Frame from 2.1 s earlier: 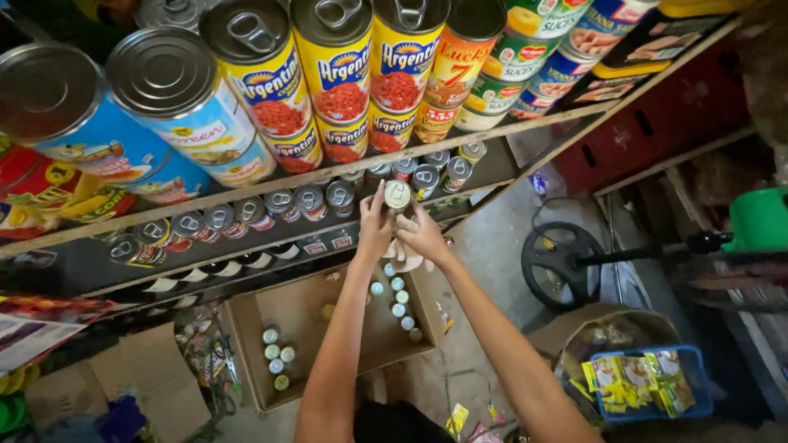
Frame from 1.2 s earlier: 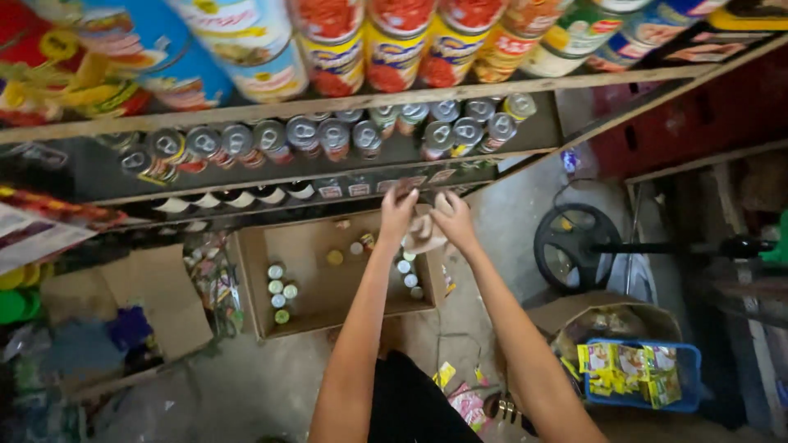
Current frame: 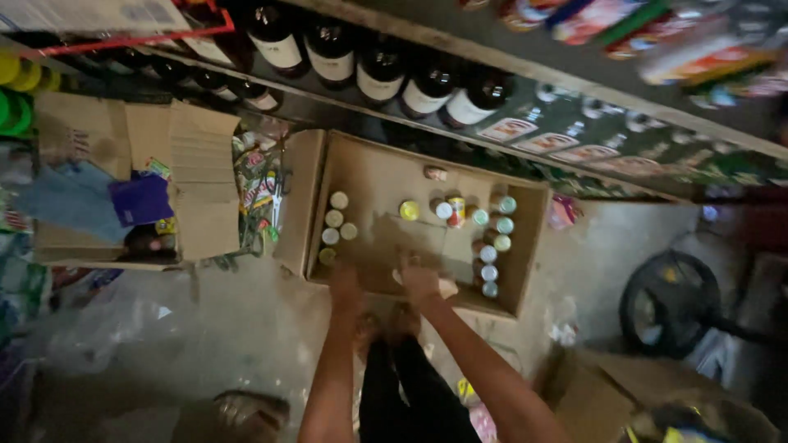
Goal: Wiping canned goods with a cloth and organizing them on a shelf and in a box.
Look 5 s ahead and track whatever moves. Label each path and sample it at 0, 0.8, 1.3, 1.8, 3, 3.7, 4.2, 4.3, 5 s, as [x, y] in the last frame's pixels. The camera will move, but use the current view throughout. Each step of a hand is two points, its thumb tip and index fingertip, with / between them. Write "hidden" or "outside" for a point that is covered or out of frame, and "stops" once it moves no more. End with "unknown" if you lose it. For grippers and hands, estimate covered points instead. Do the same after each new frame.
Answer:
beige wiping cloth: [431, 285] [381, 250] [492, 346] outside outside hidden hidden hidden hidden
green-label can: hidden hidden [438, 298] [714, 398] outside outside outside outside outside
yellow Argentina corned beef can: hidden hidden [508, 328] outside outside hidden hidden hidden hidden
left hand: [361, 280]/[353, 271] [369, 251]/[356, 232] [453, 317]/[432, 275] [732, 436]/[749, 340] outside outside outside unknown
right hand: [398, 274]/[403, 248] [383, 252]/[386, 231] [481, 338]/[509, 296] [714, 405]/outside outside unknown

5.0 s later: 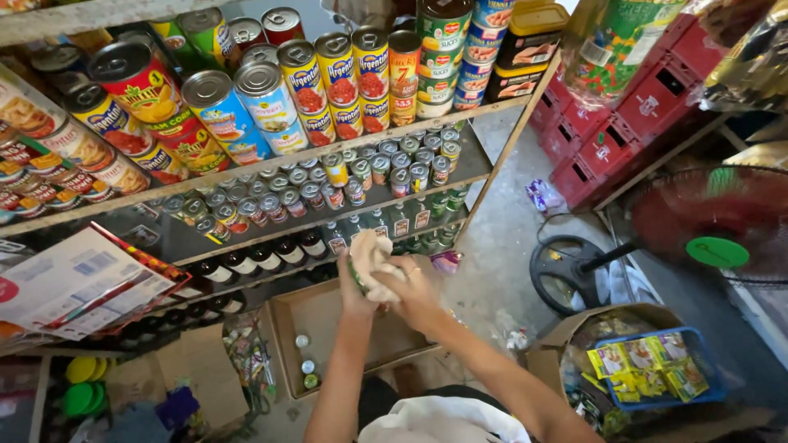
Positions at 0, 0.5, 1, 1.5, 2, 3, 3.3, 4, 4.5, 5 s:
beige wiping cloth: [374, 262] [376, 251] [368, 255] [374, 252] [367, 244] [376, 233] [380, 237] [396, 252] [411, 274] [400, 249]
green-label can: [358, 271] [349, 262] [349, 256] [357, 265] [364, 274] [378, 276] [365, 261] [385, 271] [379, 207] [379, 188]
left hand: [344, 251]/[367, 236] [330, 248]/[350, 239] [337, 239]/[358, 230] [343, 239]/[368, 226] [335, 251]/[359, 235] [355, 252]/[369, 250] [345, 248]/[362, 242] [368, 254]/[385, 255] [387, 215]/[367, 196] [375, 200]/[362, 191]
right hand: [384, 298]/[373, 275] [394, 281]/[380, 261] [390, 272]/[374, 256] [369, 263]/[369, 229] [365, 257]/[365, 240] [368, 251]/[371, 226] [382, 244]/[378, 237] [396, 232]/[385, 236] [388, 235]/[392, 206] [389, 216]/[389, 203]

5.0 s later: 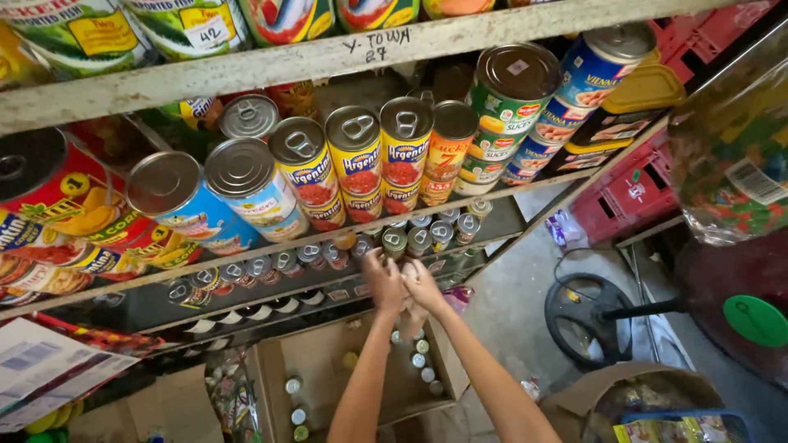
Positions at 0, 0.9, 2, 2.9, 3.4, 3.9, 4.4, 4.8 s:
beige wiping cloth: [415, 314] [403, 370] outside [320, 419] [356, 400] [362, 388] [368, 378] [367, 351]
yellow Argentina corned beef can: [345, 240] [378, 401] outside [300, 385] [300, 403] [325, 407] [334, 414] [348, 436]
left hand: [390, 259]/[375, 247] [400, 394]/[377, 357] [351, 427]/[321, 395] [284, 369]/[317, 351] [272, 379]/[302, 363] [306, 376]/[315, 351] [307, 375]/[340, 360] [318, 379]/[349, 371]
right hand: [404, 274]/[404, 257] [406, 373]/[401, 353] [355, 417]/[347, 394] outside/[316, 436] [376, 404]/[378, 388] [358, 359]/[348, 338] [363, 345]/[352, 339] [374, 345]/[357, 325]

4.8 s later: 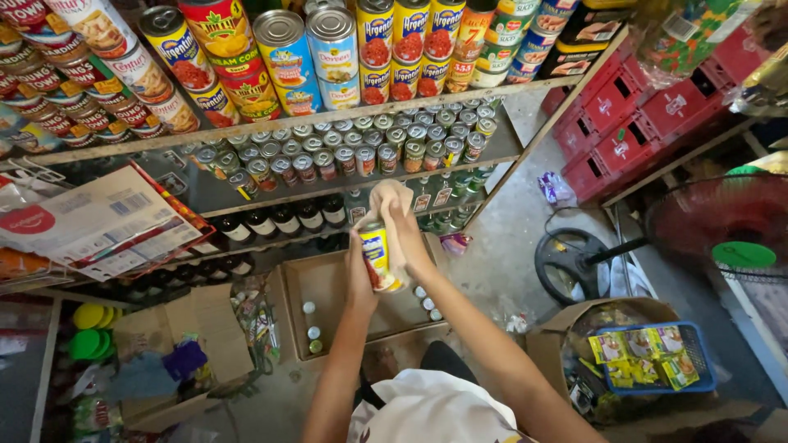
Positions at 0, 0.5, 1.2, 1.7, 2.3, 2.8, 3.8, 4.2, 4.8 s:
beige wiping cloth: [390, 212] [392, 208] [397, 218] [397, 228] [397, 229] [381, 245] [387, 250] [412, 284] [404, 292]
yellow Argentina corned beef can: [379, 256] [381, 249] [377, 245] [371, 239] [369, 243] [362, 244] [368, 258] [368, 258] [368, 229]
left hand: [352, 229]/[375, 229] [356, 224]/[373, 220] [351, 226]/[378, 223] [347, 225]/[371, 221] [351, 227]/[374, 223] [352, 232]/[378, 227] [358, 251]/[385, 245] [370, 259]/[365, 242] [382, 241]/[366, 215]
right hand: [398, 201]/[382, 197] [400, 201]/[383, 201] [396, 220]/[383, 217] [396, 222]/[386, 212] [392, 235]/[385, 222] [365, 263]/[379, 229] [369, 273]/[395, 238] [419, 249]/[425, 241] [393, 255]/[382, 229]

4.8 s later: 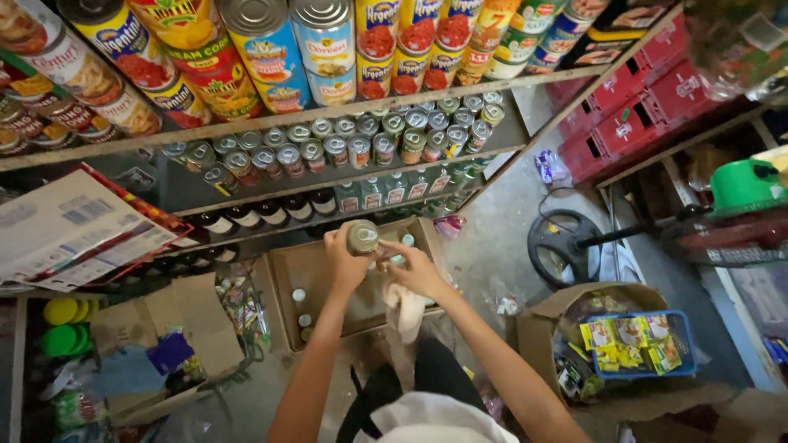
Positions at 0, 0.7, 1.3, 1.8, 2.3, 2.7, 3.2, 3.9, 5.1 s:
beige wiping cloth: [404, 308] [358, 241] [346, 236] [343, 235] [375, 245] [453, 245] [513, 202] [499, 196] [463, 187]
yellow Argentina corned beef can: [362, 237] [311, 172] [299, 162] [298, 161] [338, 168] [445, 160] [521, 122] [509, 113] [518, 100]
left hand: [378, 251]/[359, 223] [326, 186]/[305, 172] [315, 177]/[292, 163] [314, 176]/[292, 169] [350, 186]/[326, 171] [445, 186]/[432, 163] [511, 151]/[507, 123] [488, 153]/[465, 136] [432, 160]/[411, 152]
right hand: [391, 268]/[378, 240] [342, 217]/[337, 182] [328, 211]/[322, 175] [329, 210]/[321, 173] [369, 224]/[359, 187] [450, 218]/[458, 181] [510, 176]/[522, 146] [488, 165]/[503, 137] [456, 160]/[464, 137]

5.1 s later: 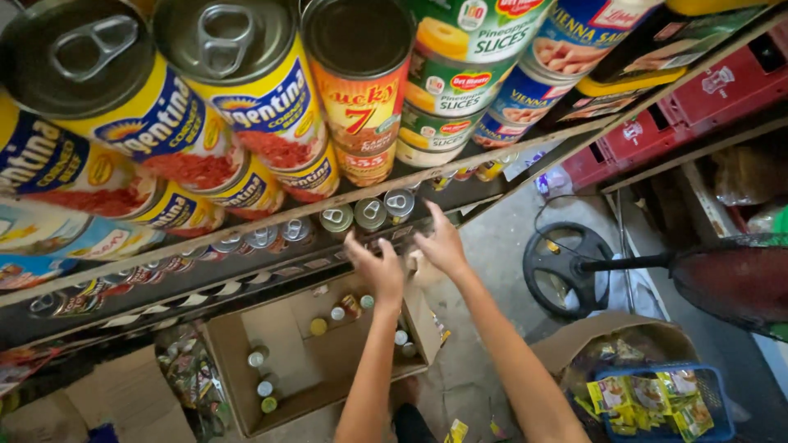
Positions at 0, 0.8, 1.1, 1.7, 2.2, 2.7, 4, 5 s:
beige wiping cloth: [425, 268] [429, 269] [458, 249] [450, 266] [350, 298] [378, 287] [411, 304] [395, 400]
small green and orange can: [371, 214] [399, 233] [446, 205] [445, 197] [445, 197] [445, 197] [445, 197] hidden
green-label can: [336, 220] [336, 220] [336, 220] [336, 220] [323, 227] [389, 225] [423, 193] hidden
small dark can with yellow patch: [399, 206] [427, 214] [475, 203] [471, 186] [471, 186] [471, 186] [471, 186] hidden
small red-label can: [297, 231] [297, 231] [297, 231] [297, 231] [288, 230] [346, 238] [392, 200] hidden
left hand: [381, 240]/[352, 229] [416, 236]/[379, 222] [453, 217]/[431, 193] [440, 218]/[424, 192] [311, 245]/[293, 218] [352, 250]/[344, 235] [322, 307]/[308, 296] [370, 351]/[373, 342]
right hand: [415, 234]/[427, 199] [424, 228]/[441, 209] [480, 212]/[488, 191] [465, 225]/[477, 202] [319, 250]/[346, 206] [376, 237]/[403, 220] [422, 308]/[434, 287] [395, 355]/[397, 346]

